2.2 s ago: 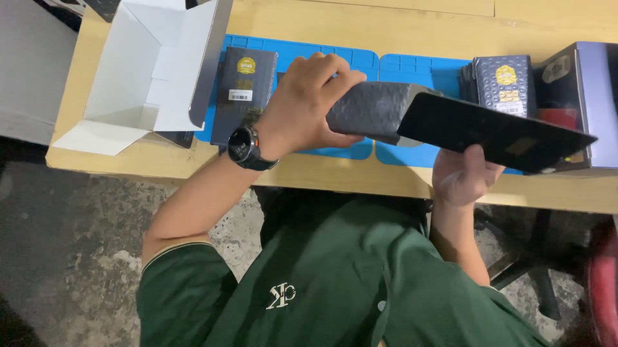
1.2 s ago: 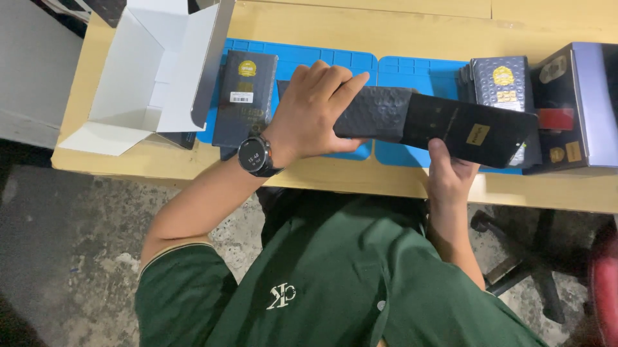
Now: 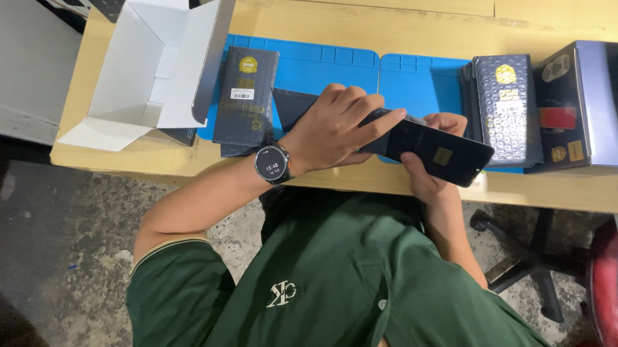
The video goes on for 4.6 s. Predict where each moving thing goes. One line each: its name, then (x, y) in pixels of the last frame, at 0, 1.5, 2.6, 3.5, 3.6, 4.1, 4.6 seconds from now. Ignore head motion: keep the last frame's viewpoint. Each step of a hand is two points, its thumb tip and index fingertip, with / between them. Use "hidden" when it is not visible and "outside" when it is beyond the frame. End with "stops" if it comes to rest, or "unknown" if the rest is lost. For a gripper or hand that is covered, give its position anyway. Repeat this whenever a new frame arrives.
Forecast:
dark bubble-wrap pouch: (333, 120) (342, 132) (353, 152) (360, 156) (364, 153) (401, 139) (604, 109)
left hand: (379, 144)/(403, 113) (375, 164)/(413, 120) (370, 146)/(395, 119) (372, 153)/(382, 138) (370, 143)/(382, 132) (367, 133)/(376, 110) (311, 145)/(311, 112)
right hand: (397, 155)/(411, 141) (403, 158)/(405, 164) (406, 152)/(399, 136) (405, 153)/(397, 172) (402, 162)/(389, 166) (401, 182)/(376, 176) (553, 168)/(556, 96)

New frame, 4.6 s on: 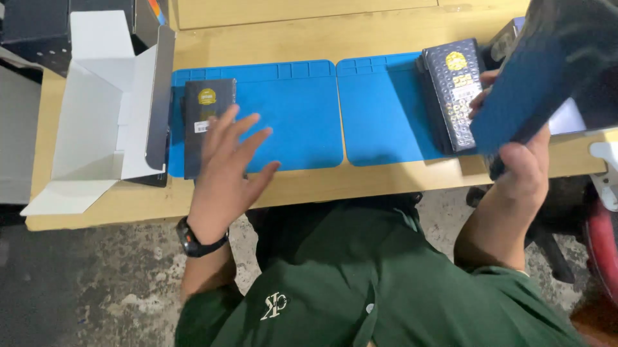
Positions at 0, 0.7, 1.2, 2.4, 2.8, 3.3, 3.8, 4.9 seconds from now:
dark bubble-wrap pouch: (541, 82) (460, 82) (463, 88) stops
dark bubble-wrap pouch: (210, 126) (229, 132) (259, 132) (326, 156) (320, 155) (329, 153) (326, 149) (332, 155)
left hand: (277, 163)/(269, 132) (244, 160)/(236, 143) (267, 168)/(250, 136) (288, 174)/(284, 151) (280, 164)/(264, 127) (294, 170)/(281, 134) (286, 167)/(276, 146) (311, 182)/(279, 124)
right hand: (506, 147)/(498, 75) (440, 105)/(466, 74) (400, 139)/(401, 114) (377, 164)/(388, 131) (373, 166)/(368, 151) (406, 144)/(405, 146) (407, 137)/(412, 140) (390, 155)/(387, 156)

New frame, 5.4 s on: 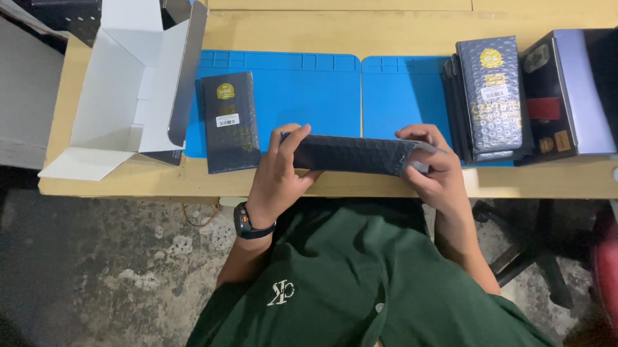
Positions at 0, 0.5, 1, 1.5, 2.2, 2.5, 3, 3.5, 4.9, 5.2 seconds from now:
dark bubble-wrap pouch: (348, 154) (358, 149) (351, 151) (357, 152) (356, 150) (359, 153) (357, 151) (355, 148) (357, 154) (360, 160)
left hand: (323, 166)/(308, 127) (323, 165)/(312, 120) (329, 171)/(318, 123) (335, 174)/(323, 123) (333, 174)/(323, 122) (338, 178)/(327, 123) (333, 175)/(321, 125) (334, 170)/(320, 122) (332, 175)/(324, 131) (331, 181)/(329, 132)
right hand: (399, 164)/(406, 167) (410, 156)/(412, 160) (399, 156)/(395, 164) (414, 156)/(411, 162) (403, 151)/(403, 150) (411, 158)/(419, 150) (415, 150)/(431, 147) (425, 143)/(432, 147) (437, 147)/(454, 152) (440, 145)/(460, 149)

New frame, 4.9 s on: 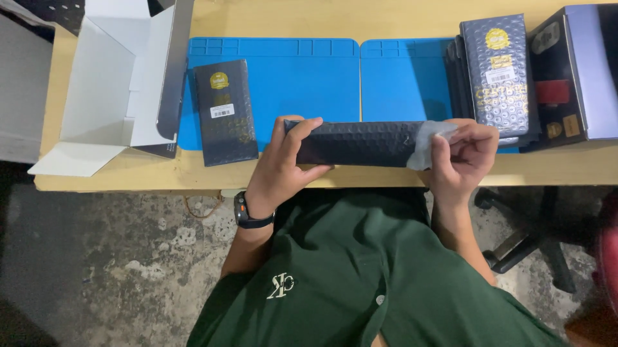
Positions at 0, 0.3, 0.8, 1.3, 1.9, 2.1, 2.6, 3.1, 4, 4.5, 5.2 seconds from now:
dark bubble-wrap pouch: (355, 144) (359, 150) (358, 149) (348, 141) (333, 133) (325, 121) (319, 122) (318, 108) (328, 118) stops
black phone screen panel: hidden hidden hidden hidden (424, 140) (439, 127) (456, 128) (459, 129) (399, 144) (389, 136) (377, 131)
left hand: (330, 166)/(321, 121) (329, 172)/(326, 122) (332, 172)/(325, 118) (327, 162)/(317, 119) (322, 144)/(295, 101) (310, 141)/(278, 100) (308, 138)/(263, 92) (322, 142)/(288, 94) (336, 167)/(339, 158) (333, 166)/(331, 142) (319, 154)/(317, 136)
right hand: (439, 135)/(456, 140) (442, 133)/(463, 137) (448, 156)/(433, 140) (409, 139)/(409, 136) (450, 144)/(444, 147) (487, 136)/(480, 141) (520, 138)/(505, 146) (524, 138)/(505, 142) (468, 143)/(453, 142) (463, 134)/(462, 127) (436, 141)/(440, 142)

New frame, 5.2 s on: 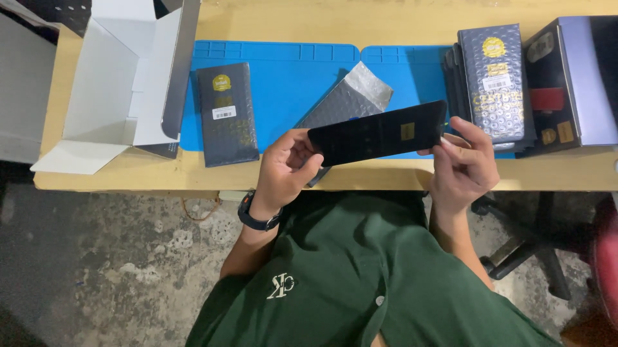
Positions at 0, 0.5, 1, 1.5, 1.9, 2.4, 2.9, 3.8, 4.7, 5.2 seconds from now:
black phone screen panel: (378, 134) (369, 130) (367, 122) (366, 124) (365, 125) (365, 126) (365, 128) (366, 132) stops
left hand: (320, 156)/(318, 138) (308, 147)/(296, 116) (308, 144)/(297, 113) (306, 144)/(295, 113) (305, 144)/(294, 115) (304, 145)/(293, 115) (305, 144)/(293, 119) (307, 150)/(296, 119) stops
right hand: (436, 145)/(440, 145) (417, 156)/(423, 156) (412, 167)/(416, 164) (416, 170)/(417, 167) (417, 168)/(418, 164) (418, 167)/(417, 165) (418, 171)/(418, 168) (423, 161)/(426, 161) stops

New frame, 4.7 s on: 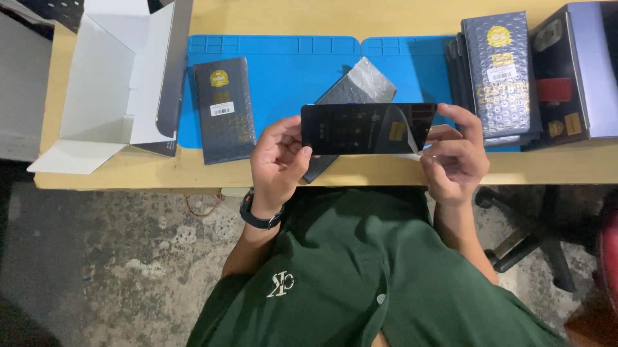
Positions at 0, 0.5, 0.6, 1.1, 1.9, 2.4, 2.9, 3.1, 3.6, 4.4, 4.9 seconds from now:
black phone screen panel: (368, 128) (368, 131) (368, 131) (369, 134) (374, 143) (375, 142) (374, 144) (374, 143) (373, 142) (368, 123) (361, 108)
left hand: (307, 147)/(296, 116) (306, 148)/(297, 118) (306, 148)/(295, 118) (305, 147)/(295, 122) (305, 150)/(299, 127) (305, 151)/(299, 128) (305, 150)/(298, 128) (305, 151)/(299, 128) (306, 151)/(299, 128) (328, 162)/(326, 130) (323, 159)/(320, 132)
right hand: (424, 155)/(428, 154) (426, 157)/(429, 158) (427, 157)/(430, 156) (447, 161)/(441, 156) (458, 143)/(459, 141) (456, 140)/(456, 138) (454, 141)/(455, 140) (456, 142)/(457, 141) (452, 143)/(453, 139) (442, 111)/(451, 111) (348, 149)/(336, 150)

